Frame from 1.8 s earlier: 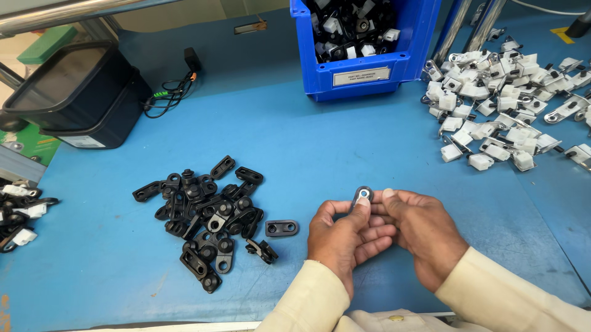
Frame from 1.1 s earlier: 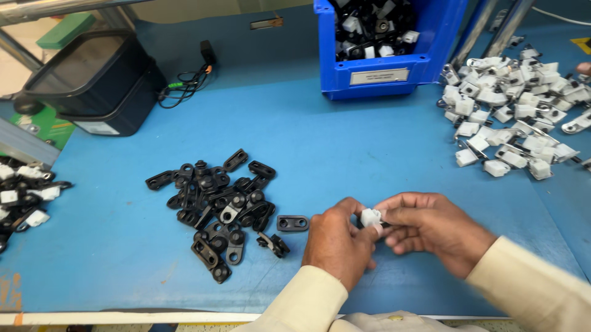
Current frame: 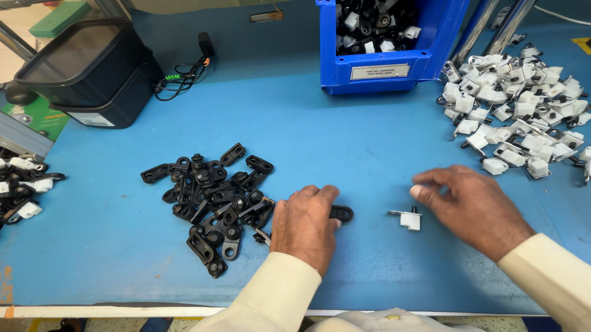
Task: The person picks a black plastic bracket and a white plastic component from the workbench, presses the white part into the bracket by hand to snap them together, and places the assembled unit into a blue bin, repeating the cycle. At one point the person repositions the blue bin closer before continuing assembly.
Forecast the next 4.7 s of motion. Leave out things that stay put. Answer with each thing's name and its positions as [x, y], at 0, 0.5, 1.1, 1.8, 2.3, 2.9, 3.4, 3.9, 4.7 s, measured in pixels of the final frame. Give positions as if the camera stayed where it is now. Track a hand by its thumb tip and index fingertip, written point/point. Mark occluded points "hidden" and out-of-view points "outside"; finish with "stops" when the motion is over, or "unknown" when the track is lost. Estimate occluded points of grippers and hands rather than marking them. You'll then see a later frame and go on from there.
black plastic bracket: [337, 214] [339, 218] [344, 222] [358, 214] [376, 218] [364, 213] [362, 206] [370, 204] [365, 199]
white plastic component with metal tab: [409, 219] [386, 218] [387, 213] [388, 207] [384, 208] [371, 212] [369, 204] [372, 192] [372, 193]
left hand: [333, 224]/[335, 192] [335, 224]/[322, 213] [336, 218]/[331, 200] [348, 209]/[340, 213] [364, 217]/[359, 220] [356, 205]/[357, 216] [375, 214]/[360, 224] [380, 202]/[366, 219] [380, 206]/[368, 218]
right hand: [408, 194]/[415, 187] [382, 228]/[373, 200] [394, 227]/[370, 209] [385, 217]/[387, 199] [380, 214]/[382, 197] [373, 221]/[372, 205] [368, 207]/[365, 192] [370, 191]/[366, 188] [366, 190]/[368, 193]

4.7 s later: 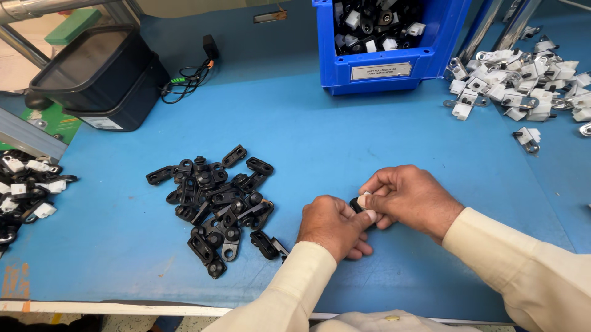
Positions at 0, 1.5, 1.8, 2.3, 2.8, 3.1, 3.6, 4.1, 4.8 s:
black plastic bracket: [359, 206] [362, 215] [353, 218] [350, 208] [349, 213] [351, 213] [347, 212] [347, 222] [361, 193]
white plastic component with metal tab: [364, 200] [359, 206] [353, 216] [347, 202] [345, 210] [348, 209] [344, 210] [348, 221] [362, 193]
left hand: [372, 214]/[359, 226] [368, 219]/[361, 203] [361, 228]/[351, 208] [356, 213]/[348, 198] [355, 219]/[342, 203] [358, 219]/[345, 205] [354, 215]/[336, 203] [357, 219]/[348, 209] [358, 197]/[362, 207]
right hand: [358, 197]/[362, 199] [368, 200]/[377, 216] [364, 210]/[368, 225] [364, 205]/[365, 227] [370, 208]/[362, 231] [366, 209]/[365, 228] [366, 204]/[362, 225] [357, 212]/[366, 222] [373, 190]/[372, 211]

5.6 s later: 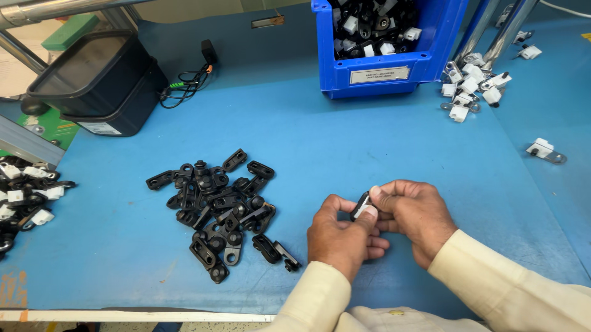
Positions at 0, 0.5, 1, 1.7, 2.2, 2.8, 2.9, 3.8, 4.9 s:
black plastic bracket: [360, 207] [361, 212] [362, 207] [351, 212] [358, 134] hidden hidden hidden hidden
white plastic component with metal tab: [366, 209] [364, 213] [363, 208] [354, 207] [352, 134] hidden hidden hidden hidden
black plastic bracket: [266, 248] [266, 248] [266, 248] [266, 248] [272, 245] [281, 240] [307, 239] [343, 218] [345, 187]
white plastic component with metal tab: [458, 113] [458, 113] [458, 113] [458, 113] [454, 113] [450, 114] [447, 123] hidden [393, 185]
black plastic bracket: hidden hidden hidden hidden hidden hidden [300, 216] [324, 203] hidden
left hand: [371, 207]/[363, 212] [371, 211]/[361, 216] [362, 206]/[358, 216] [355, 217]/[351, 209] [284, 223]/[274, 208] [285, 240]/[275, 210] [300, 236]/[286, 200] [318, 200]/[314, 183] [336, 188]/[333, 174]
right hand: [374, 188]/[372, 203] [369, 191]/[365, 201] [376, 208]/[364, 196] [374, 209]/[364, 198] [368, 134]/[364, 125] [446, 121]/[452, 103] [439, 128]/[440, 119] [381, 221]/[369, 203] [386, 196]/[385, 173]

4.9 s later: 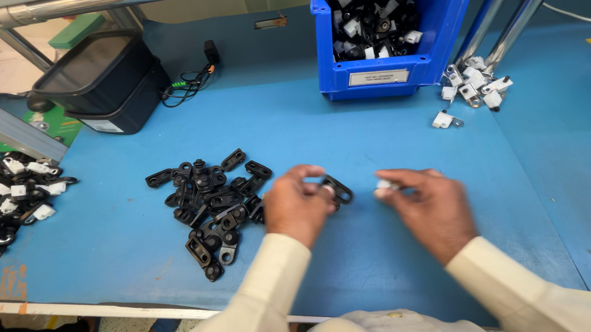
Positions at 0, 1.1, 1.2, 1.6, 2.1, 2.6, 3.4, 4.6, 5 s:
black plastic bracket: [337, 189] [394, 219] [393, 219] [390, 213] [394, 217] [384, 211] [391, 207] [401, 208] [409, 217]
white plastic component with metal tab: [385, 188] [403, 202] [400, 202] [399, 205] [398, 197] [395, 204] [404, 198] [421, 202] [421, 202]
left hand: [328, 189]/[325, 176] [378, 211]/[371, 215] [379, 211]/[373, 214] [373, 202]/[374, 209] [376, 205]/[371, 214] [375, 204]/[379, 215] [411, 214]/[388, 225] [423, 215]/[408, 232] [402, 211]/[405, 226]
right hand: [378, 198]/[379, 176] [395, 211]/[399, 192] [395, 212]/[397, 191] [395, 217]/[393, 202] [396, 207]/[391, 195] [396, 213]/[388, 196] [398, 200]/[390, 188] [401, 201]/[403, 199] [403, 200]/[400, 197]

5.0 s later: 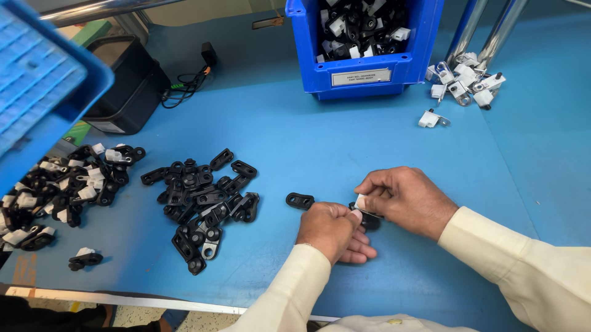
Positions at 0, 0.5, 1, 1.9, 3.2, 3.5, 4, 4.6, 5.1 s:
black plastic bracket: [366, 218] [363, 219] [355, 212] [349, 213] [340, 211] [336, 210] [318, 208] [271, 253] [216, 249]
white plastic component with metal tab: [362, 202] [357, 205] [356, 204] [346, 208] [338, 209] [333, 206] [316, 205] [267, 250] [213, 250]
left hand: [358, 211]/[362, 226] [367, 220]/[368, 232] [375, 216]/[362, 229] [353, 221]/[344, 202] [344, 219]/[336, 199] [341, 217]/[333, 198] [324, 216]/[316, 198] [280, 253]/[273, 240] [212, 260]/[220, 239]
right hand: [360, 200]/[360, 198] [354, 201]/[359, 196] [356, 205]/[362, 198] [353, 196]/[359, 217] [356, 197]/[347, 216] [347, 198]/[349, 220] [332, 202]/[331, 221] [283, 251]/[280, 258] [227, 251]/[224, 258]

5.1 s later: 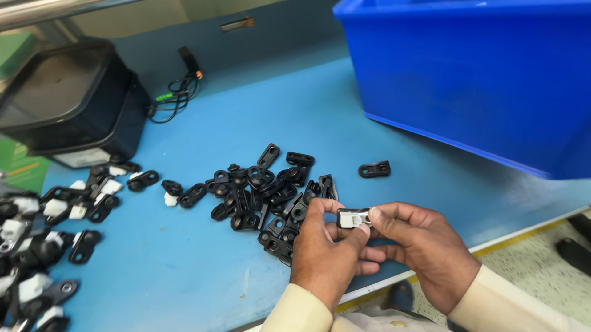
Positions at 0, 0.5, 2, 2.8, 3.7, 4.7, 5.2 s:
black plastic bracket: [355, 218] [347, 223] [398, 193] [413, 192] [414, 189] [412, 170] [390, 124]
white plastic component with metal tab: [351, 219] [346, 224] [403, 192] [419, 189] [416, 191] [414, 165] [394, 117]
left hand: [365, 225]/[346, 210] [361, 225]/[351, 217] [404, 194]/[397, 202] [419, 195]/[404, 203] [429, 190]/[406, 196] [413, 180]/[398, 167] [380, 171]/[382, 151]
right hand: [377, 211]/[365, 224] [371, 215]/[366, 225] [417, 177]/[402, 196] [420, 196]/[400, 181] [422, 172]/[415, 180] [420, 160]/[408, 161] [443, 88]/[440, 74]

